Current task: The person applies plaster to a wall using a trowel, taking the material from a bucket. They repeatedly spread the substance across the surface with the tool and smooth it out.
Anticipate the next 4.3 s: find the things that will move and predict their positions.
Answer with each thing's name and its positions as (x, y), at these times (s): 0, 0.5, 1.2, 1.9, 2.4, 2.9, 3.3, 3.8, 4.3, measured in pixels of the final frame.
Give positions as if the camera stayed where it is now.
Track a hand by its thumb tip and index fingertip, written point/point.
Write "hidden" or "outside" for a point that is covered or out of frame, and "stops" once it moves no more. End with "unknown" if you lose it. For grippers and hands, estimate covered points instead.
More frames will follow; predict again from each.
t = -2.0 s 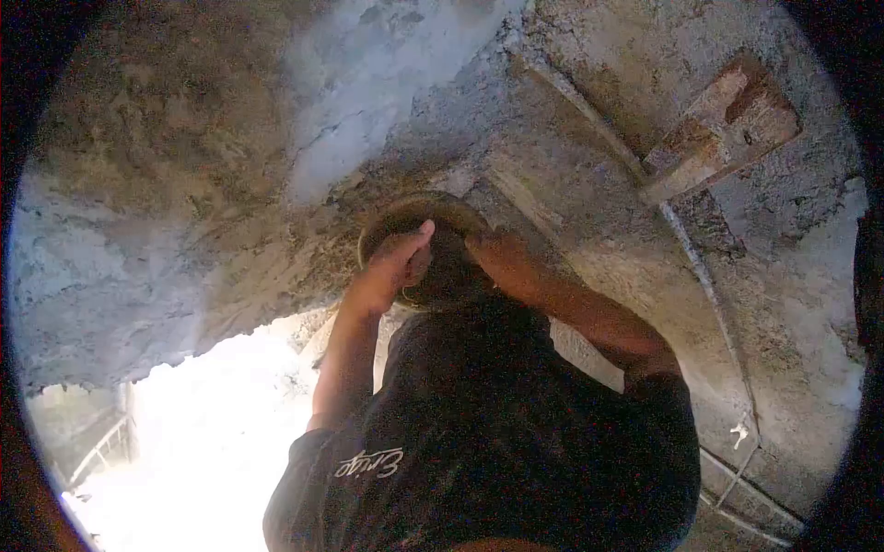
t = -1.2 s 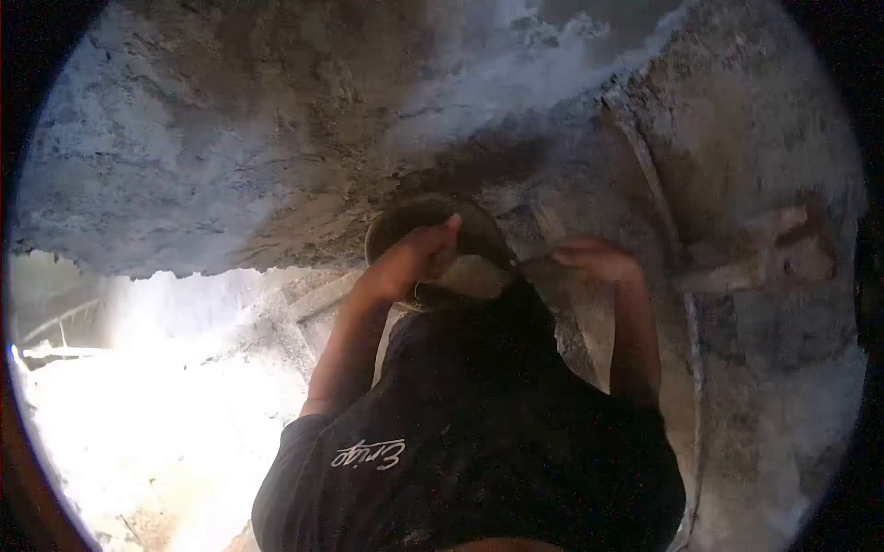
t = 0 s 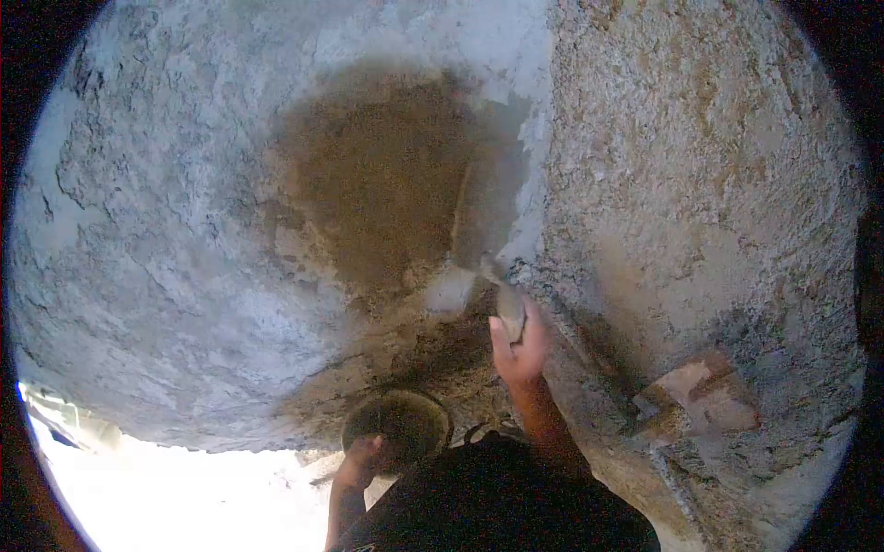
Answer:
pointed metal trowel: (478, 225) (503, 205) (489, 215) (487, 261) (457, 220) (507, 248) (498, 258) (485, 286) (441, 277)
left hand: (379, 438)/(386, 443) (381, 425)/(384, 445) (382, 417)/(384, 436) (379, 417)/(384, 437) (376, 420)/(382, 442) (373, 426)/(376, 448) (372, 424)/(375, 447) (377, 420)/(381, 440) (382, 413)/(388, 438)
right hand: (498, 324)/(519, 302) (501, 312)/(525, 289) (498, 306)/(519, 285) (493, 348)/(511, 326) (474, 322)/(489, 295) (500, 353)/(505, 324) (489, 343)/(503, 326) (483, 362)/(504, 343) (481, 349)/(495, 329)

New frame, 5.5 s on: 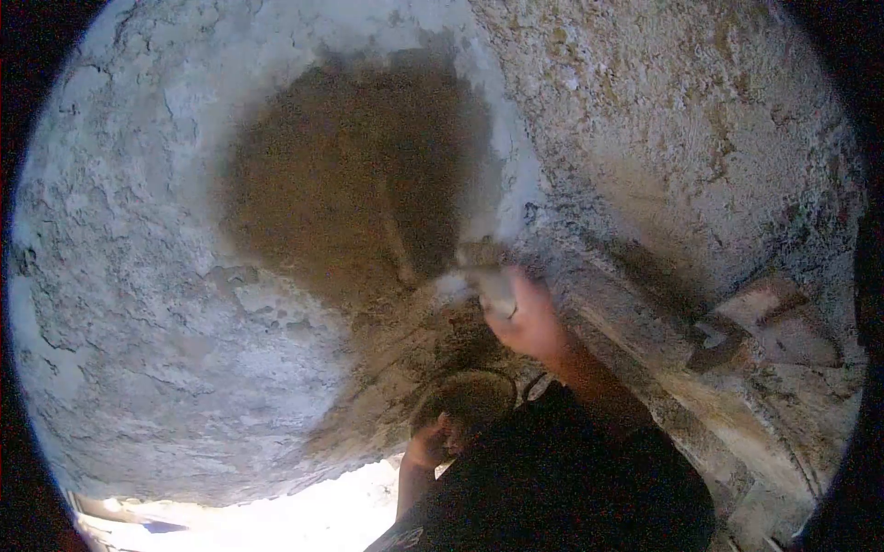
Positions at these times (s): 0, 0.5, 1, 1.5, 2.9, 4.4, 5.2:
round plaster bucket: (464, 408) (454, 419) (444, 435) (424, 453) (420, 449) (431, 444) (459, 433)
pointed metal trowel: (421, 235) (495, 205) (430, 340) (502, 386) (532, 347) (537, 341) (470, 242)
left hand: (436, 409)/(448, 427) (431, 419)/(440, 439) (402, 439)/(420, 459) (390, 454)/(408, 459) (370, 441)/(389, 463) (378, 443)/(397, 455) (391, 436)/(418, 433)
right hand: (492, 313)/(500, 273) (514, 296)/(530, 277) (502, 384)/(502, 353) (547, 408)/(551, 366) (587, 384)/(574, 368) (580, 381)/(569, 371) (504, 316)/(524, 293)

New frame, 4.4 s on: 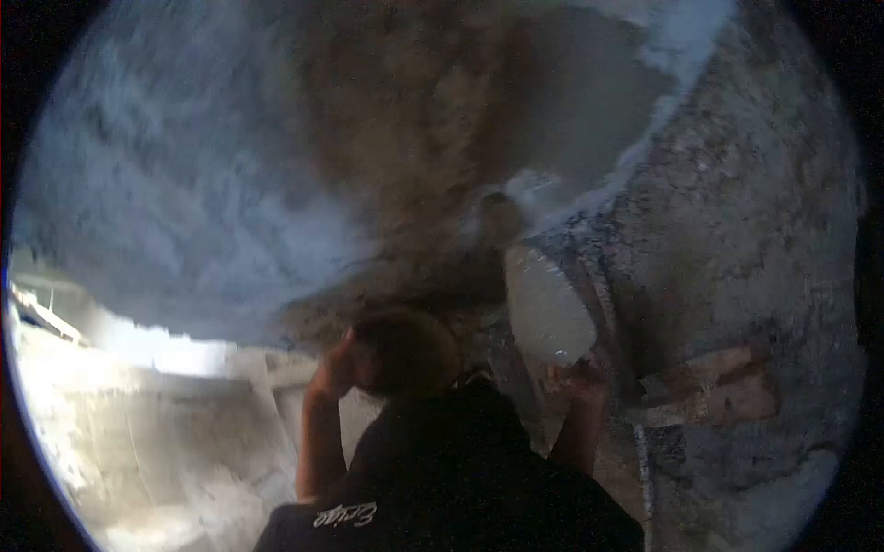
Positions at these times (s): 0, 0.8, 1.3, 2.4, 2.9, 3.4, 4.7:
round plaster bucket: (402, 353) (427, 357) stops
pointed metal trowel: (548, 310) (552, 202) (567, 215) (499, 211) (537, 210) (520, 151) (504, 173)
left hand: (344, 326)/(360, 347) (364, 325)/(389, 337) (371, 341)/(379, 346) (344, 322)/(370, 345) (349, 328)/(374, 339) (353, 331)/(377, 344) (362, 326)/(376, 359)
right hand: (570, 360)/(556, 350) (540, 273)/(561, 267) (538, 280)/(554, 272) (503, 287)/(524, 274) (532, 282)/(549, 277) (524, 246)/(547, 235) (516, 268)/(538, 257)

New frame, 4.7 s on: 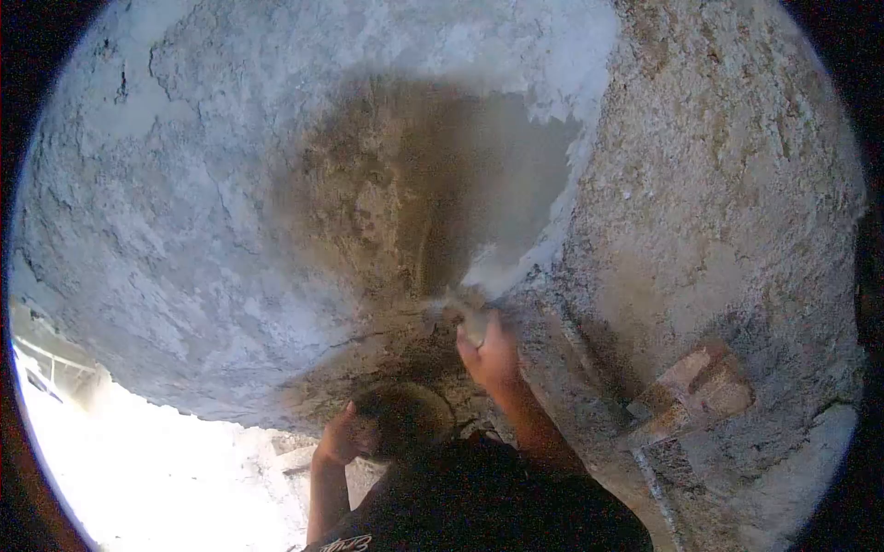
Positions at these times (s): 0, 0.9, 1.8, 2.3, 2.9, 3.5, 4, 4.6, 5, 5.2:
round plaster bucket: (401, 422) (393, 416) (364, 418) (364, 418) (387, 414) (391, 417) stops
pointed metal trowel: (445, 251) (405, 309) (417, 382) (422, 413) (476, 309) (503, 255) (468, 242) (488, 205) (459, 282) (492, 227)
left hand: (345, 400)/(361, 427) (334, 399)/(355, 422) (324, 396)/(337, 424) (321, 394)/(333, 424) (322, 392)/(337, 416) (324, 399)/(340, 425) (317, 397)/(340, 417) (324, 395)/(344, 420) stops
right hand: (469, 332)/(489, 319) (455, 371)/(469, 342) (415, 430)/(416, 425) (494, 412)/(476, 407) (492, 368)/(505, 345) (501, 331)/(519, 311) (475, 318)/(490, 304) (490, 291)/(512, 271) (467, 353)/(487, 333) (499, 313)/(518, 297)

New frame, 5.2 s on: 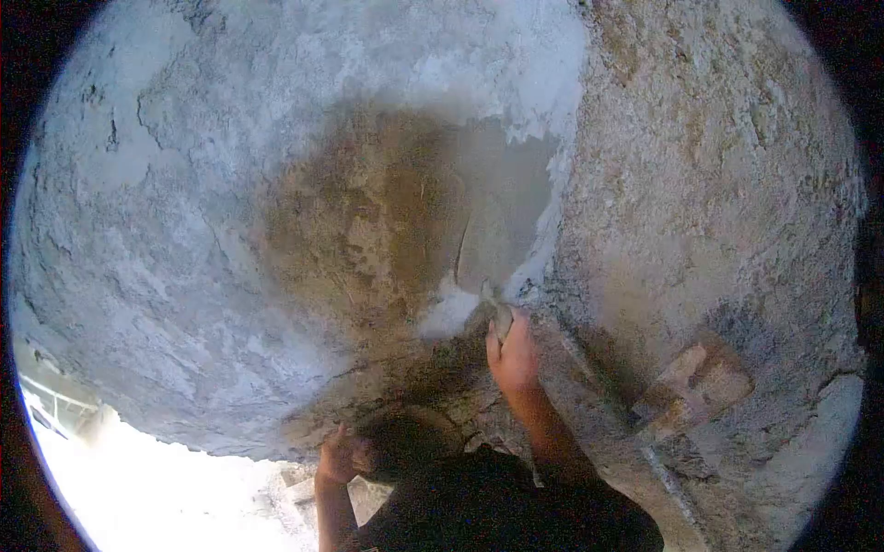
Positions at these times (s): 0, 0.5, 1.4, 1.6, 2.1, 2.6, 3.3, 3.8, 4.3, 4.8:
pointed metal trowel: (481, 248) (518, 257) (428, 235) (384, 308) (448, 284) (470, 275) (467, 270) (505, 277) (489, 321) (428, 308)
right hand: (495, 331)/(512, 314) (501, 334)/(525, 317) (457, 321)/(479, 292) (433, 376)/(445, 352) (460, 350)/(480, 326) (474, 344)/(489, 329) (472, 342)/(488, 326) (498, 342)/(519, 328) (486, 382)/(504, 365) (448, 376)/(463, 356)

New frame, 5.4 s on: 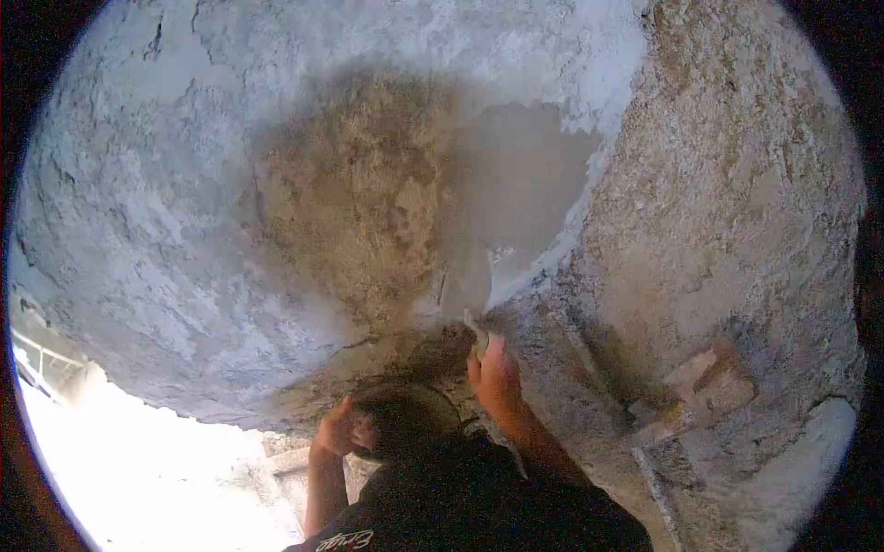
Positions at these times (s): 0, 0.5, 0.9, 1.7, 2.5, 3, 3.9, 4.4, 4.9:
round plaster bucket: (403, 421) (391, 432) (381, 451) (357, 456) (420, 414) (404, 418) (382, 424) stops
pointed metal trowel: (467, 279) (470, 408) (419, 460) (454, 454) (482, 266) (494, 295) (477, 233) (467, 286) (462, 330)
left hand: (341, 395)/(359, 426) (358, 398)/(364, 426) (364, 417)/(368, 449) (322, 424)/(339, 458) (324, 405)/(369, 438) (335, 391)/(365, 428) (330, 399)/(356, 432) (319, 400)/(346, 431) (313, 400)/(349, 434)
right hand: (473, 354)/(491, 332) (516, 444)/(522, 420) (451, 458)/(444, 448) (510, 472)/(496, 456) (499, 339)/(507, 315) (494, 368)/(504, 346) (474, 324)/(492, 295) (460, 361)/(482, 332) (466, 392)/(479, 369)

